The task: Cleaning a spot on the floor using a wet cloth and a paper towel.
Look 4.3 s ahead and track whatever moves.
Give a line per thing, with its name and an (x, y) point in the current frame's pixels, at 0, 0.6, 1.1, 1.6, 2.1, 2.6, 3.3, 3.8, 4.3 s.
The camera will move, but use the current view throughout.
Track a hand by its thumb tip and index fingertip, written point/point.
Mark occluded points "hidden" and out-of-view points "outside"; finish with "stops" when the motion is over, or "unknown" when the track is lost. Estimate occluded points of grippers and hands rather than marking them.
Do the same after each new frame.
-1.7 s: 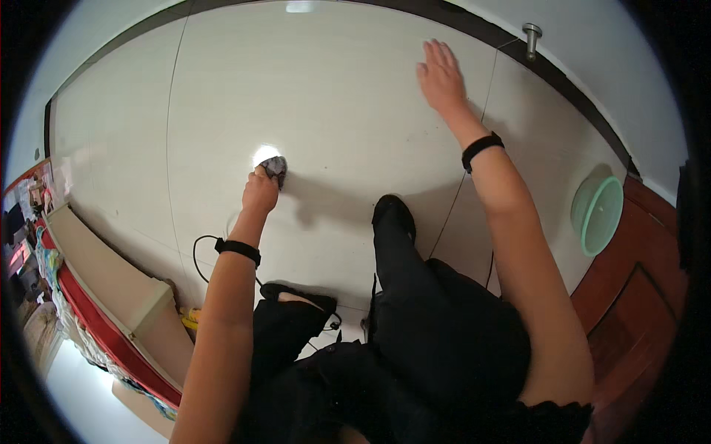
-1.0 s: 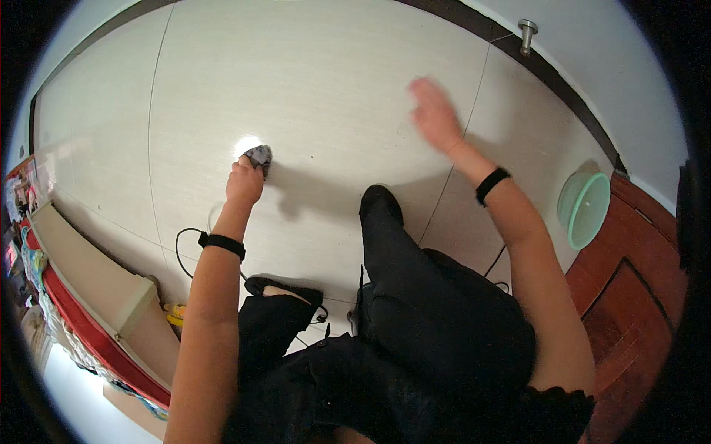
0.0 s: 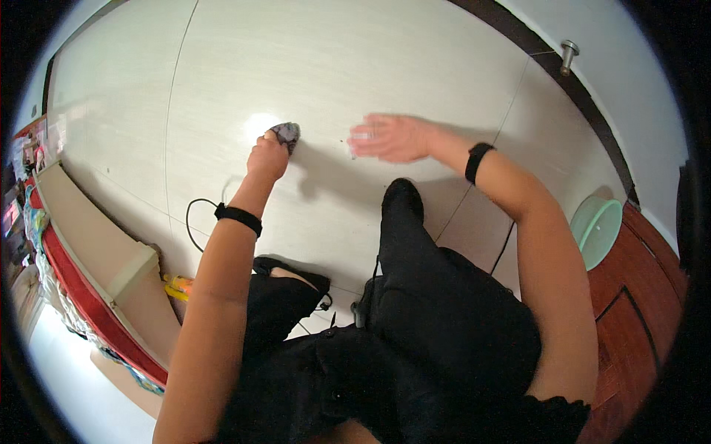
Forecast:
dark gray cloth: (287, 135) (286, 137) (307, 134) (340, 155) (318, 28) (363, 43) (393, 4) (513, 105) (448, 24)
crumpled bluish-white paper towel: (357, 142) (383, 150) (408, 157) stops
left hand: (282, 140)/(267, 135) (282, 142)/(269, 138) (308, 143)/(294, 136) (272, 183)/(249, 175) (271, 193)/(243, 190) (271, 193)/(240, 190) (267, 199)/(238, 194) stops
right hand: (379, 145)/(354, 136) (371, 113)/(350, 96) (392, 137)/(368, 119) (355, 165)/(346, 160) (321, 53)/(305, 39) (372, 66)/(353, 56) (398, 27)/(387, 5) (505, 118)/(503, 96) (443, 41)/(437, 22)

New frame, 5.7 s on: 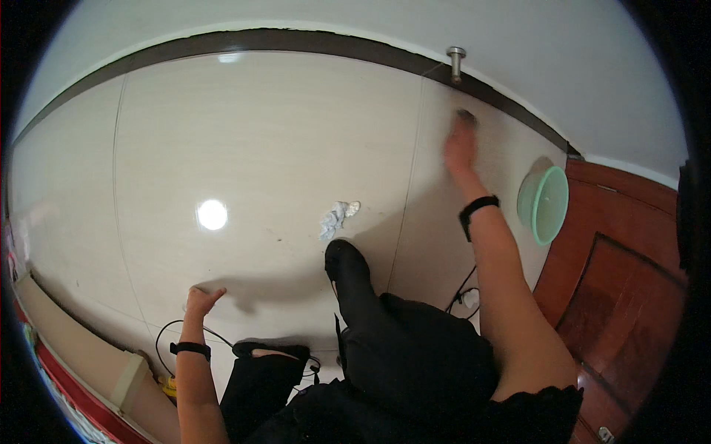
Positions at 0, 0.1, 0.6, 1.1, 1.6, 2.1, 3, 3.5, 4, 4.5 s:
dark gray cloth: (464, 120) (390, 106) (489, 156) (429, 181) (458, 197) (407, 274) (345, 248) (405, 145) (347, 224) (364, 236)
small white tissue wad: (353, 209) (353, 209) (353, 209) (353, 209) (353, 209) (353, 209) (353, 209) (353, 209) (324, 235) (325, 244)
left hand: (222, 291)/(204, 293) (223, 290)/(209, 295) (212, 283)/(202, 288) (145, 328)/(140, 328) outside (248, 441)/(244, 439) (256, 346)/(253, 342) (261, 332)/(257, 327) (274, 333)/(271, 329) (274, 290)/(273, 275)
right hand: (451, 129)/(456, 113) (393, 130)/(387, 111) (475, 161)/(480, 142) (426, 200)/(420, 179) (450, 214)/(449, 196) (421, 275)/(403, 275) (370, 253)/(347, 249) (406, 161)/(394, 143) (358, 242)/(342, 228) (380, 240)/(363, 242)

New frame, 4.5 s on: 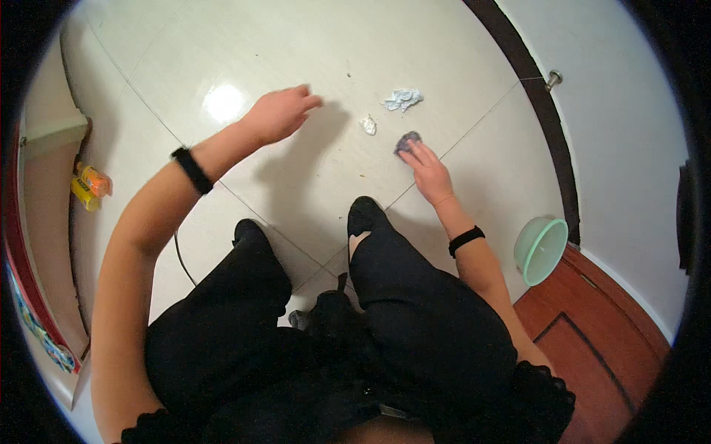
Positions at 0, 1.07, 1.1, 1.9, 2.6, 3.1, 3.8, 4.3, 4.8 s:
dark gray cloth: (408, 144) (329, 142) (324, 145) (313, 182) (230, 93) (312, 45) (260, 156) (182, 23) (235, 116)
crumpled bluish-white paper towel: (403, 100) (245, 111) (236, 118) (206, 158) (189, 165) (156, 193) (156, 207) (159, 210) (161, 211)
small white tissue wad: (369, 125) (340, 167) (340, 167) hidden hidden hidden hidden hidden hidden
left hand: (302, 113)/(315, 100) (241, 104)/(242, 92) (227, 115)/(227, 103) (198, 155)/(197, 144) (180, 164)/(178, 155) (147, 195)/(143, 194) (151, 211)/(147, 207) (153, 214)/(146, 211) (155, 215)/(148, 212)
right hand: (417, 159)/(403, 148) (347, 153)/(334, 140) (336, 163)/(323, 153) (340, 188)/(317, 190) (250, 119)/(227, 100) (325, 64)/(306, 49) (285, 165)/(258, 163) (180, 44)/(178, 28) (258, 122)/(233, 124)

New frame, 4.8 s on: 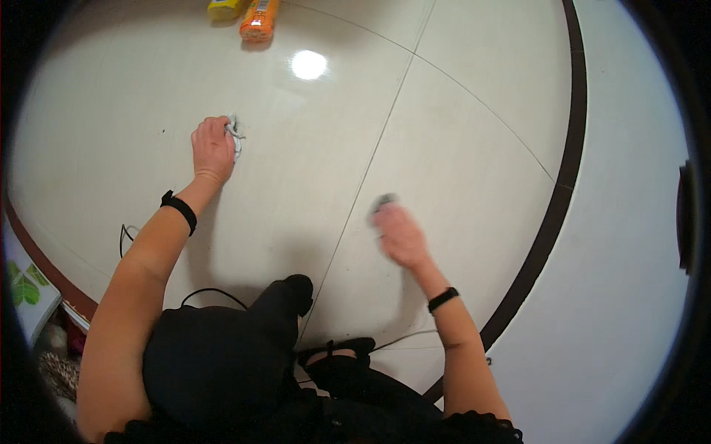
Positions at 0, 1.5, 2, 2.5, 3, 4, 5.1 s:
dark gray cloth: (384, 206) (451, 56) (261, 112) (398, 144) (335, 275) (349, 282) (333, 266)
crumpled bluish-white paper towel: (234, 135) (245, 136) (237, 141) (241, 131) (241, 130) (228, 117) (279, 151)
left hand: (226, 130)/(226, 117) (237, 132)/(239, 117) (231, 136)/(230, 122) (232, 125)/(232, 112) (233, 124)/(233, 110) (224, 109)/(222, 96) (279, 140)/(282, 130)
right hand: (385, 233)/(379, 212) (430, 57)/(446, 45) (274, 139)/(257, 123) (402, 155)/(398, 135) (350, 284)/(339, 278) (355, 296)/(348, 289) (333, 283)/(328, 270)

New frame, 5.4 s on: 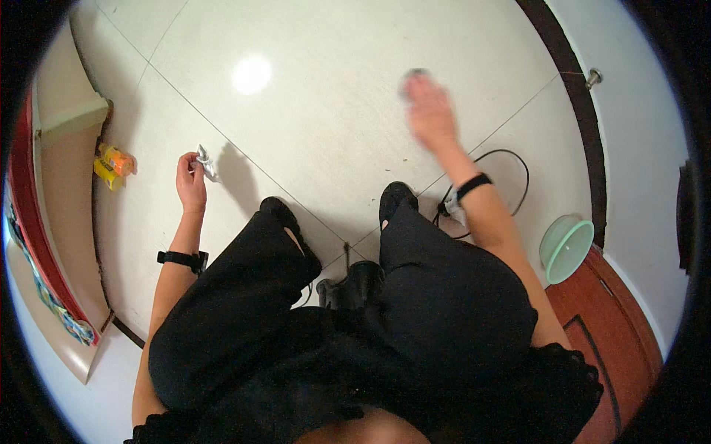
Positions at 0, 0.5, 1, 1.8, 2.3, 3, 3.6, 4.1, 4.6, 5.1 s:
dark gray cloth: (414, 83) (380, 100) (552, 159) (531, 162) (520, 135) (346, 19) (482, 150) (485, 67) (435, 140) (411, 94)
crumpled bluish-white paper towel: (206, 163) (233, 132) (274, 98) (266, 118) (264, 117) (276, 117) (276, 118) (271, 118) (275, 116) (267, 121)
left hand: (198, 159)/(196, 151) (226, 127)/(222, 120) (267, 105)/(266, 89) (265, 97)/(263, 90) (263, 97)/(262, 90) (267, 105)/(267, 95) (273, 104)/(269, 95) (264, 103)/(265, 94) (273, 92)/(271, 87) (265, 96)/(263, 90)
right hand: (415, 101)/(412, 78) (376, 132)/(371, 103) (538, 153)/(553, 147) (514, 166)/(530, 154) (510, 148)/(516, 131) (357, 39)/(343, 27) (464, 169)/(475, 145) (478, 84)/(483, 65) (437, 156)/(432, 137) (414, 118)/(408, 95)

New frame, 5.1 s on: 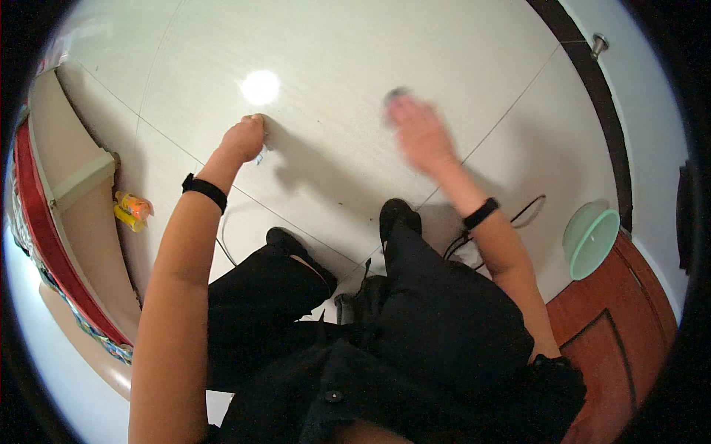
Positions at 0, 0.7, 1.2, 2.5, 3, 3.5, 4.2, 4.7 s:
dark gray cloth: (397, 102) (301, 148) (539, 118) (569, 198) (543, 159) (549, 208) (563, 218) (494, 147)
crumpled bluish-white paper towel: (262, 152) (265, 153) (261, 151) (187, 83) outside outside outside outside
left hand: (255, 129)/(253, 123) (262, 131)/(261, 120) (257, 128)/(256, 122) (171, 69)/(175, 69) outside unknown
right hand: (404, 127)/(393, 104) (315, 166)/(301, 160) (523, 118)/(540, 104) (577, 190)/(581, 185) (550, 166)/(554, 155) (552, 196)/(556, 193) (559, 225)/(568, 212) (484, 164)/(501, 142)

